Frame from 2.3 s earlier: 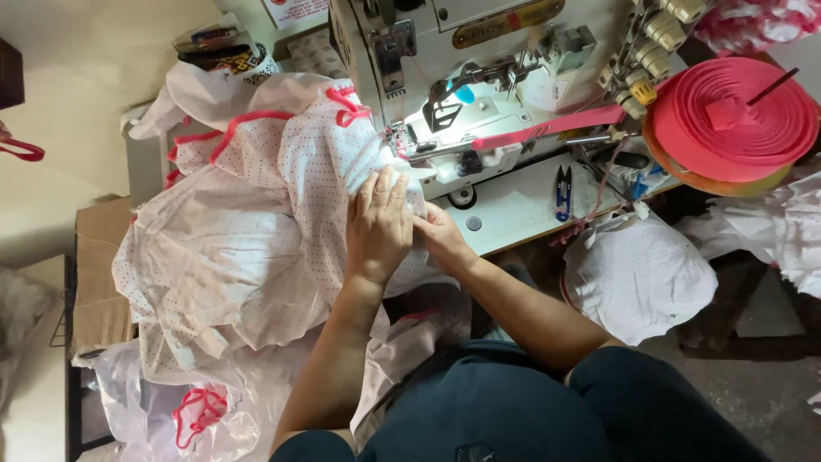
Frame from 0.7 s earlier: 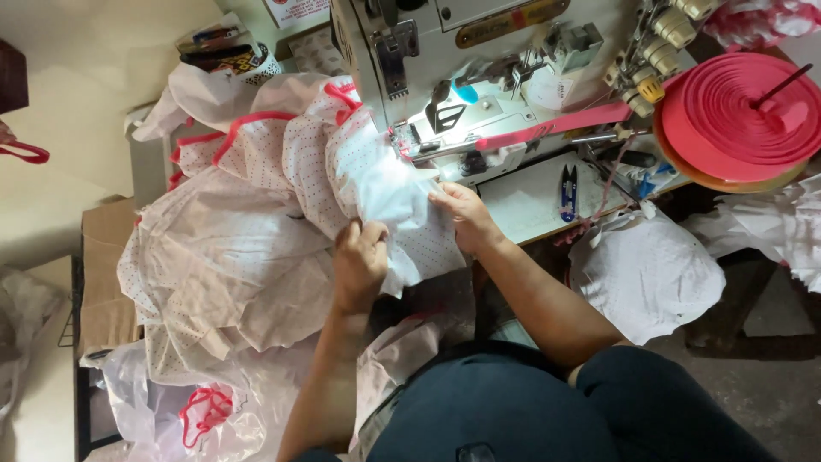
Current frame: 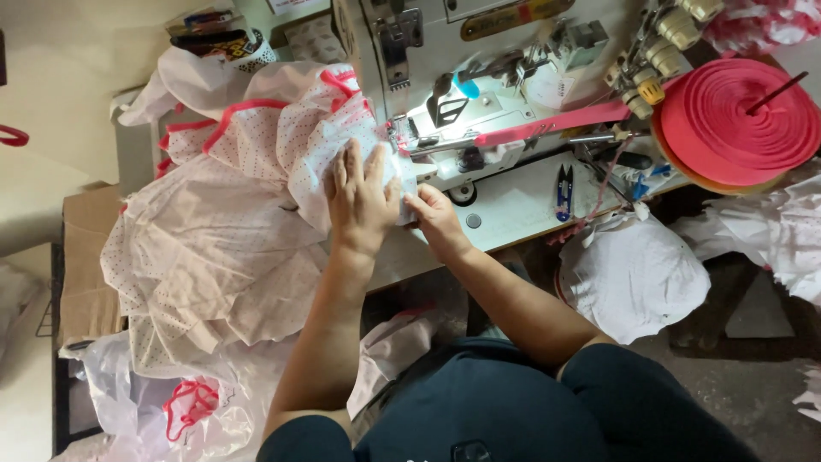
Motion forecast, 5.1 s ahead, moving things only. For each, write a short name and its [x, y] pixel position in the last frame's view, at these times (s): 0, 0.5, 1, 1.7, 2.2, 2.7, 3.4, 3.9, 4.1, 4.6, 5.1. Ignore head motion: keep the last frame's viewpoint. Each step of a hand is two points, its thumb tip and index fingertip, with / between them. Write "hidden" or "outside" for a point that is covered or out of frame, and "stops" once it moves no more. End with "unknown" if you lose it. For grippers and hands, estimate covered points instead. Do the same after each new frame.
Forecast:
white polka-dot fabric piece: [336, 160] [320, 130] stops
white polka-dot fabric piece: [212, 257] [212, 257] [212, 257] [226, 258] [224, 255] [225, 251] [256, 277] [344, 294] [352, 260] [329, 252] [330, 253]
left hand: [395, 178]/[380, 147] [378, 135]/[351, 117] [273, 259]/[263, 245] [198, 265]/[187, 248] [282, 260]/[281, 260] [283, 291]/[282, 292] [330, 308]/[319, 293] [234, 289]/[245, 283] [378, 213]/[389, 193] [409, 199]/[400, 166] [408, 187]/[395, 163]
right hand: [404, 195]/[405, 202] [412, 213]/[406, 225] [405, 223]/[403, 233] [339, 254]/[333, 250] [366, 245]/[361, 242] [332, 287]/[319, 263] [360, 294]/[364, 311] [407, 183]/[404, 182] [396, 171]/[394, 151] [401, 217]/[398, 217] [409, 203]/[403, 206]

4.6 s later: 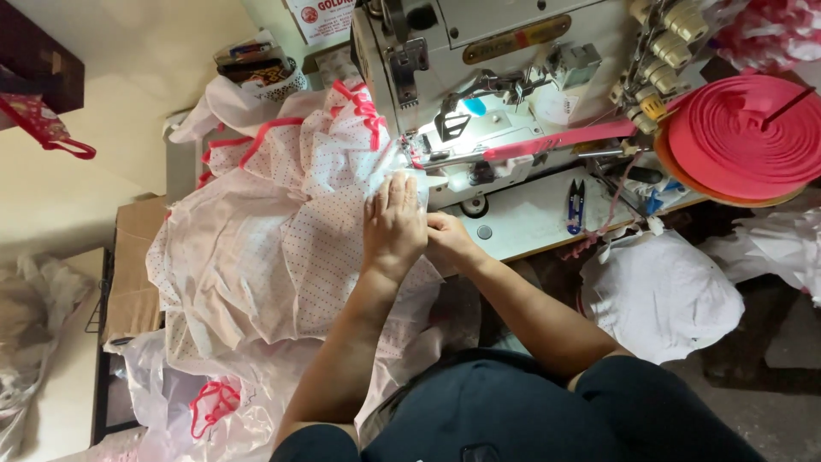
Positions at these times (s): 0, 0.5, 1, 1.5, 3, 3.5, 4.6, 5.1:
white polka-dot fabric piece: [346, 257] [346, 258] [384, 243] [397, 217] [377, 214] [357, 189] [377, 200] [363, 173]
left hand: [421, 208]/[413, 178] [420, 197]/[408, 175] [413, 199]/[421, 182] [396, 283]/[401, 272] [379, 163]/[390, 151] [418, 197]/[414, 173] [397, 259]/[405, 251] [403, 199]/[405, 195]
right hand: [415, 227]/[412, 227] [423, 213]/[417, 216] [417, 243]/[413, 242] [437, 205]/[437, 217] [419, 202]/[415, 208] [417, 226]/[413, 230] [433, 211]/[435, 221] [416, 215]/[420, 218]

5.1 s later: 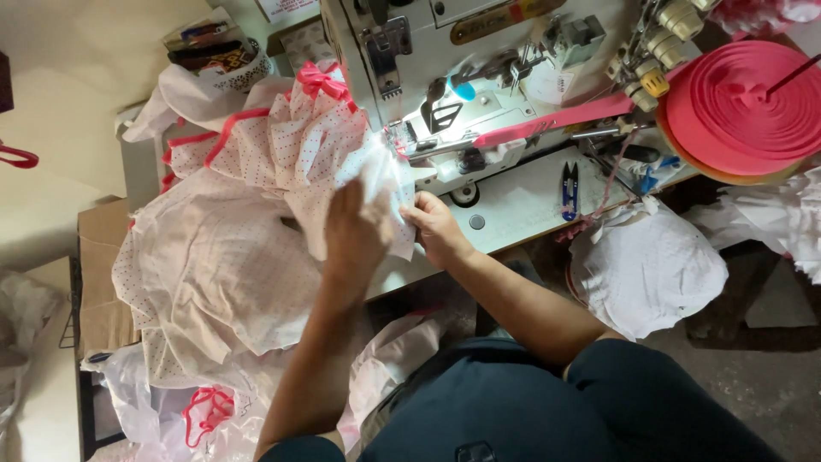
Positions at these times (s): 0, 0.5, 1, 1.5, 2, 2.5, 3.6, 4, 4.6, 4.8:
white polka-dot fabric piece: [340, 167] [320, 153] [316, 139] [320, 145] [318, 135] stops
white polka-dot fabric piece: [216, 269] [216, 269] [216, 269] [216, 269] [216, 269] [216, 269] [345, 366] [349, 261] [344, 260] [353, 244]
left hand: [386, 195]/[388, 190] [393, 184]/[378, 159] [381, 146]/[357, 125] [282, 206]/[267, 181] [317, 113]/[292, 88] [276, 255]/[280, 255] [273, 461]/[290, 446] [392, 216]/[393, 185] [408, 194]/[400, 162] [394, 189]/[400, 178]
right hand: [401, 207]/[405, 210] [411, 201]/[410, 211] [415, 215]/[413, 224] [413, 224]/[414, 231] [394, 243]/[399, 246] [400, 245]/[397, 242] [479, 407]/[461, 423] [401, 185]/[405, 209] [408, 209]/[402, 212] [406, 202]/[398, 204]

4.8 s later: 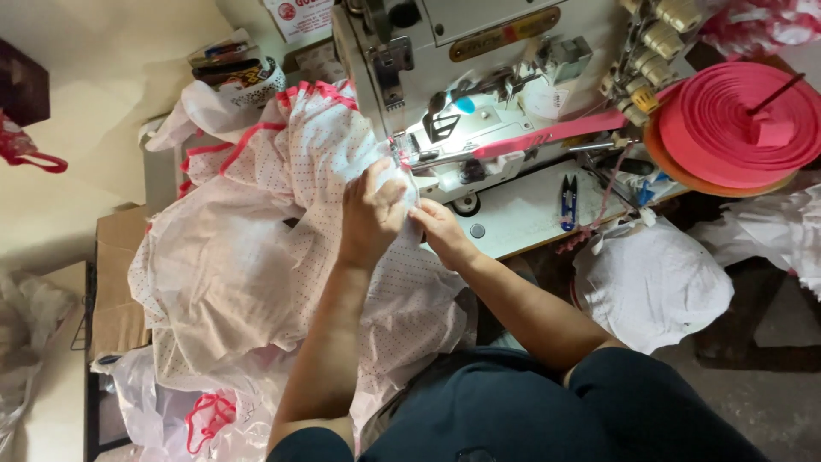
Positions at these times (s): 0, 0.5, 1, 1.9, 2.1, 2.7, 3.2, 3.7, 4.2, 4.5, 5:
white polka-dot fabric piece: [359, 250] [379, 234] [373, 221] [345, 205] [345, 206] [342, 200] [338, 203] [349, 202] [354, 185] [364, 195] [339, 161]
left hand: [399, 196]/[405, 186] [409, 226]/[424, 208] [344, 249]/[358, 246] [391, 178]/[373, 151] [388, 164]/[364, 139] [404, 205]/[404, 181] [409, 199]/[407, 174] [395, 197]/[401, 191] [407, 251]/[406, 240] [374, 247]/[386, 243] [393, 202]/[398, 185]
right hand: [410, 209]/[402, 211] [420, 237]/[417, 239] [426, 199]/[422, 200] [418, 225]/[413, 231] [404, 232]/[405, 238] [406, 209]/[400, 211] [410, 241]/[404, 244] [408, 229]/[401, 239] [414, 215]/[413, 222] [428, 204]/[430, 213] [408, 207]/[412, 214]

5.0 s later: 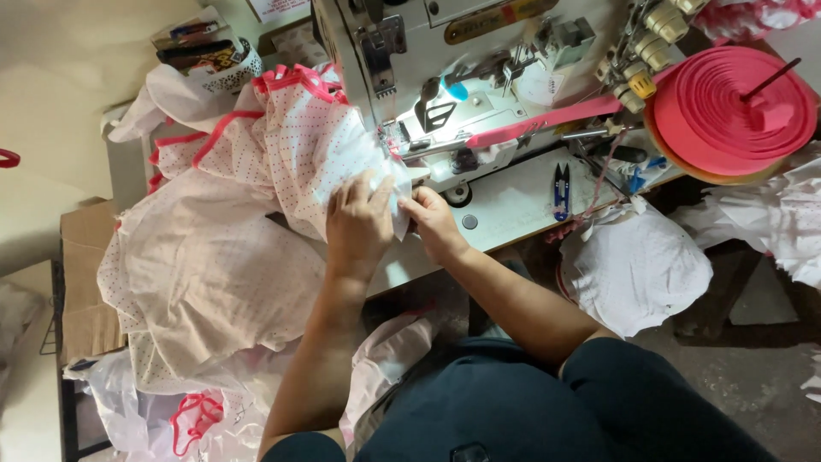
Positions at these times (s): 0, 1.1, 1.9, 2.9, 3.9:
white polka-dot fabric piece: [327, 154] [309, 141] [307, 132] stops
white polka-dot fabric piece: [205, 276] [205, 276] [195, 272] [350, 277] [365, 259]
left hand: [385, 196]/[390, 178] [321, 156]/[321, 130] [185, 317]/[191, 289] [402, 202]/[395, 169] [393, 191]/[402, 172]
right hand: [399, 200]/[404, 207] [414, 217]/[413, 228] [261, 250]/[242, 260] [400, 219]/[395, 221] [400, 249]/[408, 251]

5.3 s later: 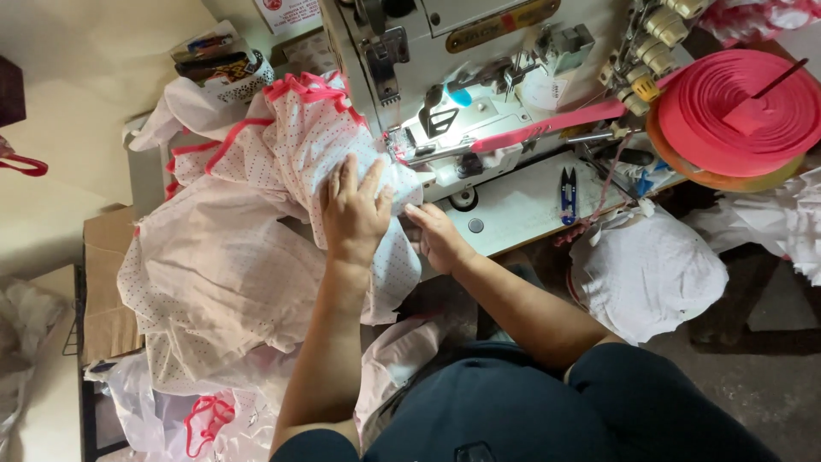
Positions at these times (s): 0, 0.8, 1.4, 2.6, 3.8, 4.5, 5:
white polka-dot fabric piece: [359, 205] [347, 188] [354, 195] [371, 202] [334, 153] [336, 176] [336, 176]
white polka-dot fabric piece: [218, 269] [218, 269] [218, 269] [218, 269] [218, 269] [218, 269] [198, 281]
left hand: [388, 186]/[378, 160] [406, 220]/[407, 206] [408, 200]/[410, 176] [365, 241]/[377, 239] [388, 172]/[367, 144] [275, 275]/[280, 271] [286, 318]/[281, 311]
right hand: [406, 205]/[405, 213] [407, 208]/[403, 211] [394, 222]/[395, 219] [428, 198]/[429, 209] [421, 214]/[417, 224] [405, 231]/[402, 235] [281, 309]/[272, 294]

